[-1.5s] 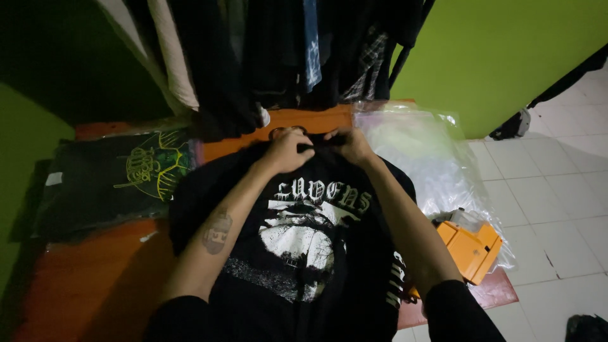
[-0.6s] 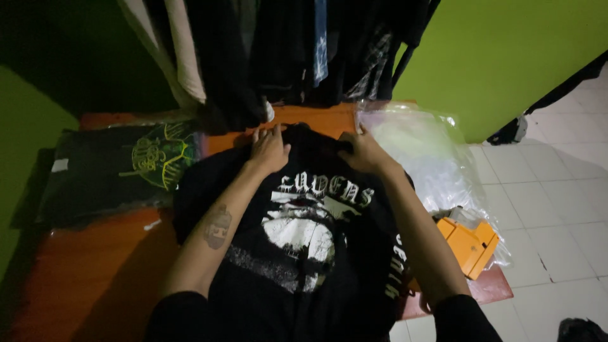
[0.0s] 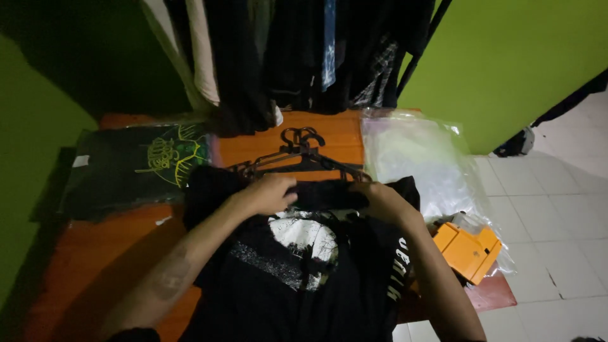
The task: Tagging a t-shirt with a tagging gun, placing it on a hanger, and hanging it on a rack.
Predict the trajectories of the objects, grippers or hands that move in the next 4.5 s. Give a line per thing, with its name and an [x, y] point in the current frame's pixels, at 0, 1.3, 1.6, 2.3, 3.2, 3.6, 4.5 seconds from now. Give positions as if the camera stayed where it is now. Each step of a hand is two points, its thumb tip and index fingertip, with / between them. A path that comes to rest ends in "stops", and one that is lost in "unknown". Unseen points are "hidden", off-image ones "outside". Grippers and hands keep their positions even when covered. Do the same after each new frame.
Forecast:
black plastic hanger: [304, 160] [304, 128] [282, 131] [300, 140] [342, 150] [335, 141] [334, 137]
left hand: [293, 195]/[293, 185] [281, 139]/[278, 131] [257, 138]/[253, 130] [278, 146]/[272, 137] [317, 146]/[311, 141] [312, 142]/[307, 134] [307, 141]/[303, 132]
right hand: [360, 214]/[349, 192] [357, 173]/[351, 165] [356, 169]/[353, 158] [366, 172]/[350, 154] [366, 169]/[354, 148] [369, 164]/[354, 141] [379, 168]/[380, 154]

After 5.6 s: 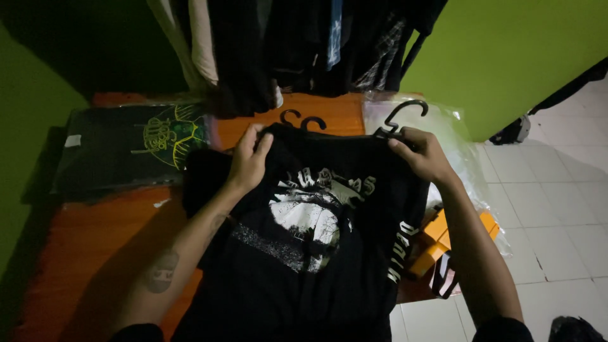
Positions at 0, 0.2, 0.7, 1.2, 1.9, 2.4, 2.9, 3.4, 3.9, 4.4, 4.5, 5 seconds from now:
black plastic hanger: [385, 142] [382, 145] [363, 142] [309, 113] [313, 107] [305, 122] [350, 116] [336, 125] [324, 111] [322, 100] [326, 106] [369, 94]
left hand: [269, 136]/[271, 135] [282, 132]/[283, 130] [349, 146]/[347, 137] [292, 124]/[287, 112] [269, 126]/[268, 113] [297, 109]/[299, 98] [294, 134]/[290, 107] [299, 131]/[296, 119] [287, 122]/[283, 111] [279, 109]/[276, 106] [287, 114]/[283, 105] [285, 116]/[275, 94]
right hand: [393, 143]/[406, 148] [390, 149]/[402, 154] [370, 146]/[383, 147] [395, 147]/[394, 141] [375, 130]/[375, 128] [366, 139]/[365, 137] [368, 136]/[368, 128] [357, 138]/[358, 137] [375, 138]/[374, 137] [377, 144]/[380, 121] [371, 139]/[371, 123] [372, 108]/[371, 101]

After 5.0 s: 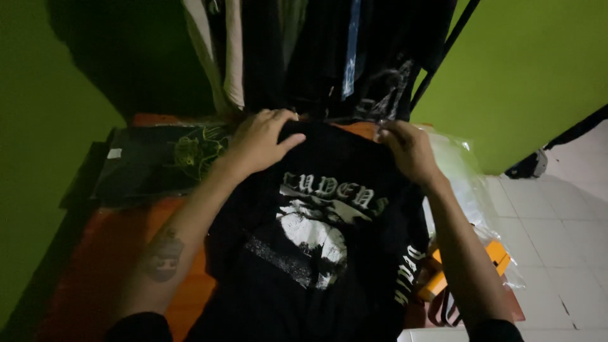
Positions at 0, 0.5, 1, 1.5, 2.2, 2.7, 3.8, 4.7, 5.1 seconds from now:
black long-sleeve shirt with white print: [315, 243] [319, 240] [318, 232] [313, 223] [290, 226] [303, 232] [330, 195] [337, 202] [326, 196]
black plastic hanger: [380, 122] [394, 105] [363, 119] [327, 27] [244, 32] [335, 95] [342, 82] [361, 60] [360, 72]
left hand: [301, 139]/[293, 119] [295, 123]/[293, 114] [317, 128]/[309, 121] [263, 55]/[255, 61] [189, 69]/[184, 69] [293, 108]/[288, 106] [289, 79]/[283, 84] [302, 54]/[296, 59] [299, 67]/[295, 62]
right hand: [383, 134]/[382, 128] [410, 120]/[409, 121] [380, 133]/[384, 135] [408, 177]/[402, 159] [380, 186]/[370, 180] [417, 153]/[410, 139] [411, 160]/[406, 122] [430, 113]/[425, 121] [424, 125]/[420, 119]

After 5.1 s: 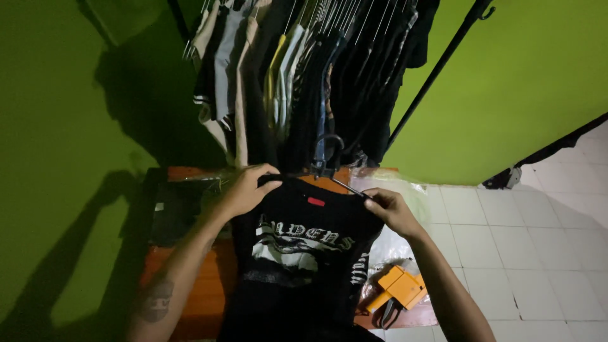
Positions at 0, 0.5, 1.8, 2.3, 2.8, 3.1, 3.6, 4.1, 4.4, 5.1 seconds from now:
black long-sleeve shirt with white print: [296, 261] [302, 263] [175, 216] [179, 212] [218, 234] [242, 245] [281, 230] [306, 199] [312, 177] [321, 182]
black plastic hanger: [322, 176] [322, 136] hidden hidden [183, 99] [238, 119] [311, 119] [330, 83] [323, 60] [349, 43]
left hand: [279, 184]/[278, 176] [270, 153]/[267, 139] unknown
right hand: [367, 206]/[365, 200] [376, 198]/[385, 172] [345, 249]/[337, 230] [338, 214]/[336, 191] [367, 137]/[356, 113] [374, 128]/[380, 108] [363, 112]/[355, 92] [381, 116]/[375, 96] stops

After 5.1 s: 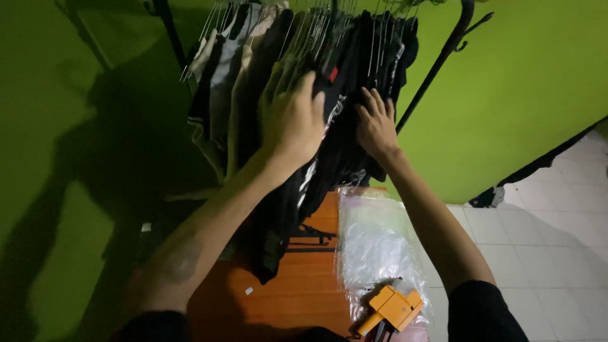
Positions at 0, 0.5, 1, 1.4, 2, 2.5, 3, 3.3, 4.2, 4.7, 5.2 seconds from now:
black long-sleeve shirt with white print: [302, 181] [329, 153] [339, 149] [342, 148] [335, 131] [319, 125] [334, 131] [336, 124] [332, 109] [342, 106] [342, 108]
black plastic hanger: [328, 49] [364, 26] [367, 25] [371, 14] hidden hidden hidden hidden hidden hidden hidden
left hand: [321, 94]/[312, 74] [360, 46]/[358, 46] [363, 50]/[361, 46] [366, 58]/[356, 41] [327, 153]/[321, 147] [302, 144]/[289, 149] [335, 153]/[330, 153] [334, 120]/[342, 118] [327, 167]/[318, 170] [321, 161]/[310, 183] [315, 177]/[308, 179]
right hand: [362, 124]/[359, 107] [368, 124]/[364, 106] [365, 125]/[364, 111] [365, 127]/[363, 113] [339, 173]/[341, 153] [342, 156]/[349, 164] [356, 141]/[342, 142] [346, 157]/[344, 160] [331, 177]/[332, 173] [317, 186]/[315, 183] [324, 206]/[324, 205]

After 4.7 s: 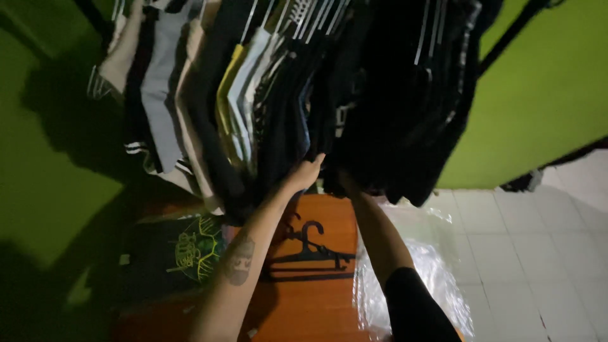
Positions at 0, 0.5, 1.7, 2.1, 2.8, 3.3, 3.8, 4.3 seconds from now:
black plastic hanger: [307, 256] [307, 256] [307, 256] [307, 256] [307, 256] [307, 256] [307, 256] [268, 248]
black plastic hanger: [289, 236] [289, 236] [289, 236] [289, 236] [289, 236] [289, 236] [289, 236] [254, 239]
left hand: [322, 153]/[310, 178] [316, 169]/[309, 170] [346, 77]/[336, 47] [352, 75]/[351, 49] [334, 71]/[326, 45] [314, 178]/[307, 154] [276, 267]/[272, 246] [271, 266]/[271, 249]
right hand: [318, 180]/[315, 176] [326, 199]/[326, 197] [363, 106]/[384, 79] [360, 102]/[373, 71] [364, 99]/[359, 70] [335, 180]/[339, 153] [306, 261]/[300, 240] [313, 261]/[309, 249]

